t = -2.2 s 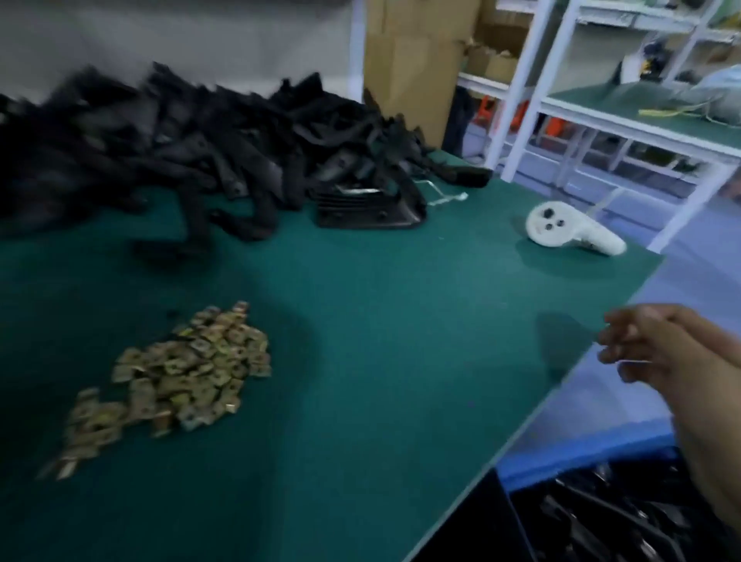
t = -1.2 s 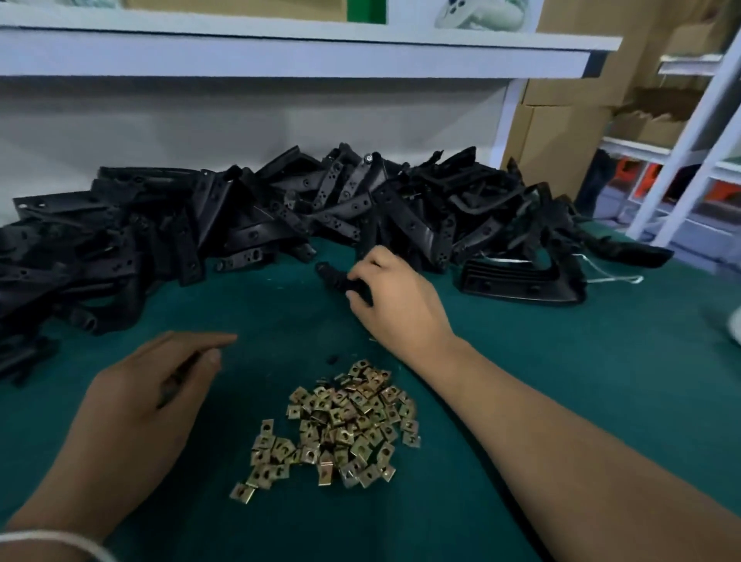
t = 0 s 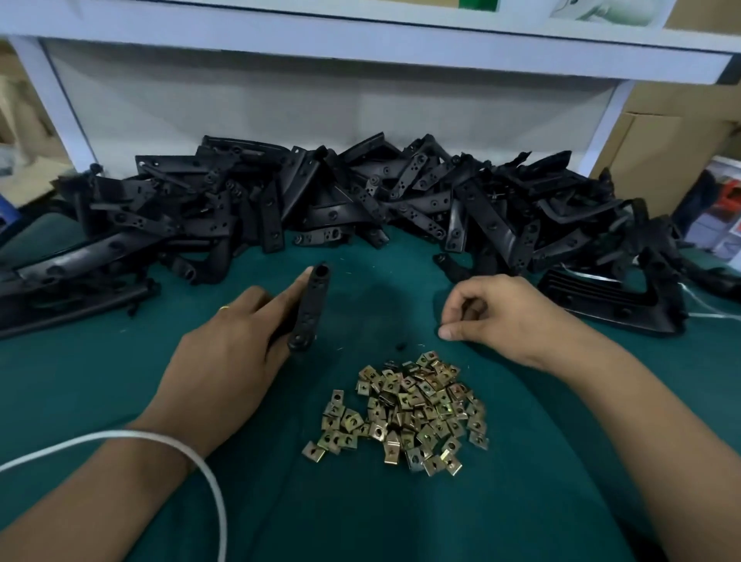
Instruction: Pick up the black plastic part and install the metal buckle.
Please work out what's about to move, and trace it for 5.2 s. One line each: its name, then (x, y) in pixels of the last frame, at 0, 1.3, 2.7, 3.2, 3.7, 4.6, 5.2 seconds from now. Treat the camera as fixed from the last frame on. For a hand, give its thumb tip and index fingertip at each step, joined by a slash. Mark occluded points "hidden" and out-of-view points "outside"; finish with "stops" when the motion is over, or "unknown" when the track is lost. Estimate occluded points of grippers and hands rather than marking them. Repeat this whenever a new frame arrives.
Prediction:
black plastic bracket: (308, 311) (334, 329) (309, 311) (308, 312) (308, 308) (311, 314) (311, 317)
brass metal buckle: hidden (352, 312) (312, 287) stops
brass metal buckle: hidden hidden (355, 393) (350, 366) (374, 296) (377, 301) (373, 303)
left hand: (300, 332)/(303, 260) (304, 339)/(328, 267) (280, 320)/(292, 253) (279, 321)/(291, 255) (279, 322)/(291, 256) (282, 326)/(296, 262) (297, 321)/(301, 262)
right hand: (437, 338)/(449, 332) (362, 321)/(363, 302) (356, 399)/(364, 382) (358, 367)/(358, 350) (383, 306)/(380, 292) (378, 308)/(371, 309) (374, 312)/(366, 307)

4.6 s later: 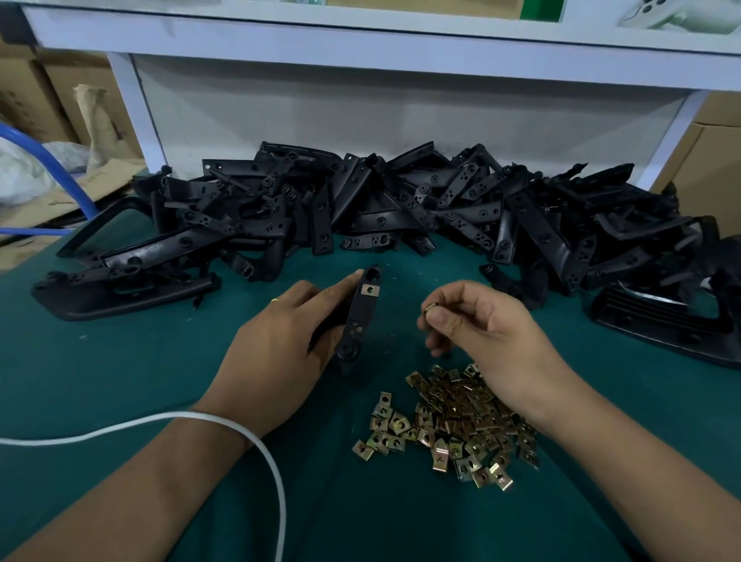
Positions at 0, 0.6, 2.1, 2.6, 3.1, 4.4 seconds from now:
black plastic bracket: (358, 316) (359, 319) (325, 339) (326, 341) (326, 343) (330, 327)
brass metal buckle: (369, 290) (370, 288) (337, 312) (337, 316) (337, 320) (341, 298)
brass metal buckle: (430, 308) (425, 309) (385, 332) (382, 331) (382, 332) (378, 336)
left hand: (335, 326)/(354, 265) (352, 322)/(360, 265) (384, 338)/(370, 335) unknown
right hand: (430, 315)/(423, 315) (426, 318)/(419, 313) (389, 349)/(389, 328) (389, 342)/(393, 330) (384, 353)/(395, 323) (390, 351)/(391, 348)

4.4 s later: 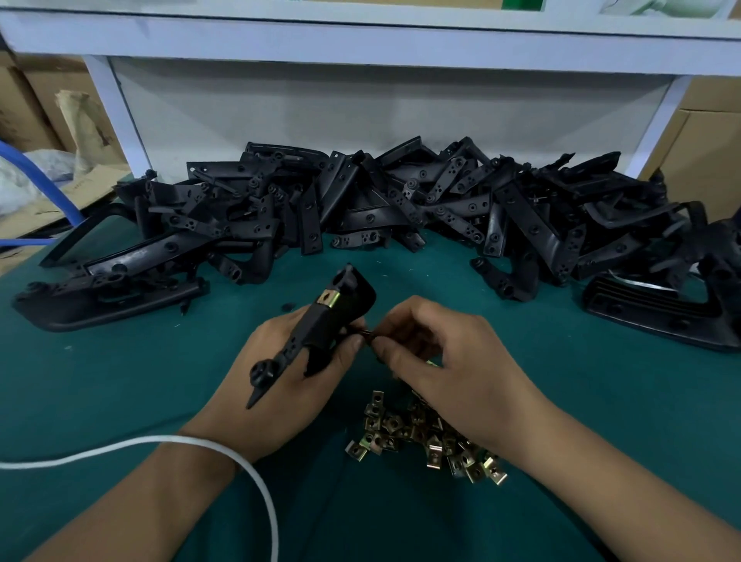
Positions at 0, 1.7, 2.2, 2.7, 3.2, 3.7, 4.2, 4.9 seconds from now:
black plastic bracket: (317, 328) hidden hidden (291, 314) (285, 306) (293, 309) (300, 322) (303, 298)
brass metal buckle: (328, 298) hidden hidden (268, 300) (257, 282) (268, 286) (290, 311) (292, 266)
brass metal buckle: (367, 335) (374, 324) (378, 321) (378, 322) (377, 324) (375, 328) (372, 334) (374, 338)
right hand: (380, 349)/(381, 346) (385, 321)/(377, 348) (387, 319)/(378, 343) (387, 327)/(378, 336) (385, 323)/(376, 340) (387, 328)/(382, 338) (393, 335)/(385, 339) (380, 357)/(378, 336)

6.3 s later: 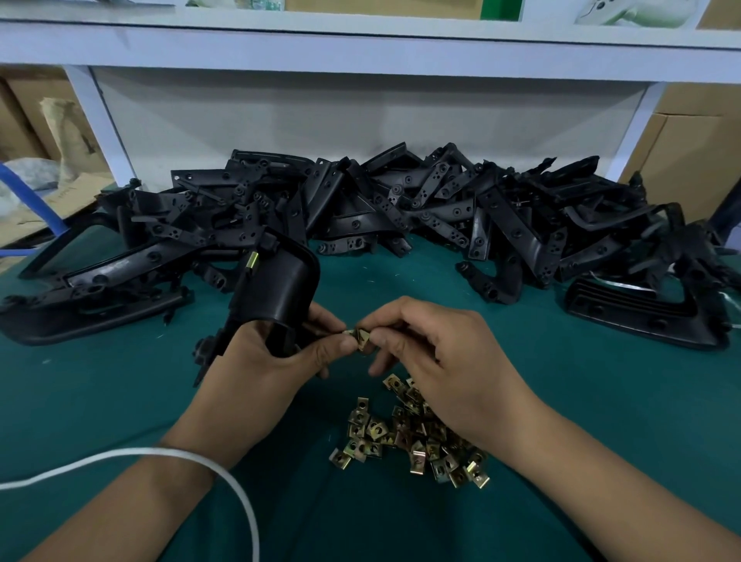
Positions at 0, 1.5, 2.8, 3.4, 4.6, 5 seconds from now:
black plastic bracket: (271, 295) (332, 333) (343, 306) (347, 317) (345, 296) (349, 290)
brass metal buckle: (252, 260) (356, 326) (349, 282) (357, 296) (356, 275) (361, 272)
brass metal buckle: (361, 337) (402, 299) (365, 323) (356, 340) (366, 317) (383, 312)
left hand: (347, 342)/(336, 331) (307, 338)/(300, 284) (320, 321)/(315, 264) (323, 326)/(323, 266) (325, 311)/(312, 249) (339, 315)/(319, 252)
right hand: (383, 334)/(367, 333) (404, 313)/(398, 294) (380, 326)/(368, 322) (371, 344)/(367, 342) (378, 317)/(369, 321) (349, 324)/(365, 358)

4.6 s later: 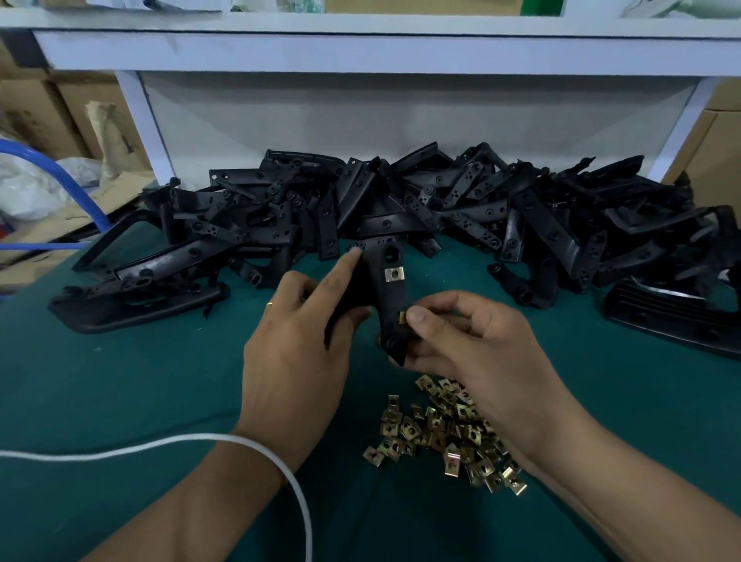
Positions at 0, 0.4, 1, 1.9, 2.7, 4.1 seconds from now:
black plastic bracket: (382, 295) (388, 289) (397, 294) (394, 291) (399, 325) (356, 374)
brass metal buckle: (394, 275) (400, 272) (405, 270) (403, 271) (407, 309) (372, 343)
brass metal buckle: (403, 316) (422, 312) (431, 311) (421, 312) hidden hidden
left hand: (361, 309)/(351, 248) (376, 314)/(358, 251) (388, 318)/(366, 256) (388, 318)/(362, 257) (386, 341)/(384, 275) (369, 370)/(374, 367)
right hand: (415, 317)/(406, 321) (389, 323)/(403, 357) (396, 310)/(443, 354) (397, 316)/(429, 344) (393, 349)/(407, 389) (346, 399)/(406, 457)

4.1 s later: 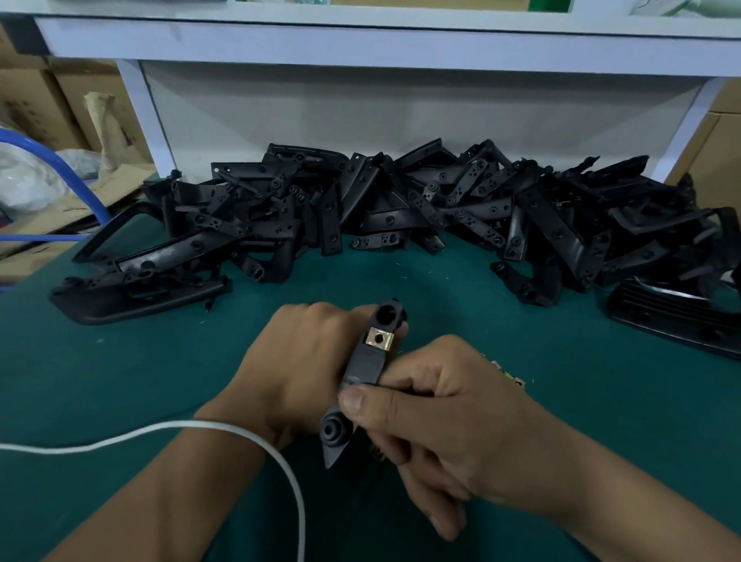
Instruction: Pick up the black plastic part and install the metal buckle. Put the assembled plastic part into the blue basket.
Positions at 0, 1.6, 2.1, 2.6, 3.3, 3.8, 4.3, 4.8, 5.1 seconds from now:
ribbed black plastic part: (677, 320) (677, 320) (677, 320) (677, 320) (677, 320) (677, 320) (677, 320) (704, 315) (681, 288)
angled black plastic part with holes: (388, 220) (388, 220) (388, 220) (388, 220) (388, 220) (396, 219) (416, 252) (426, 278) (426, 274)

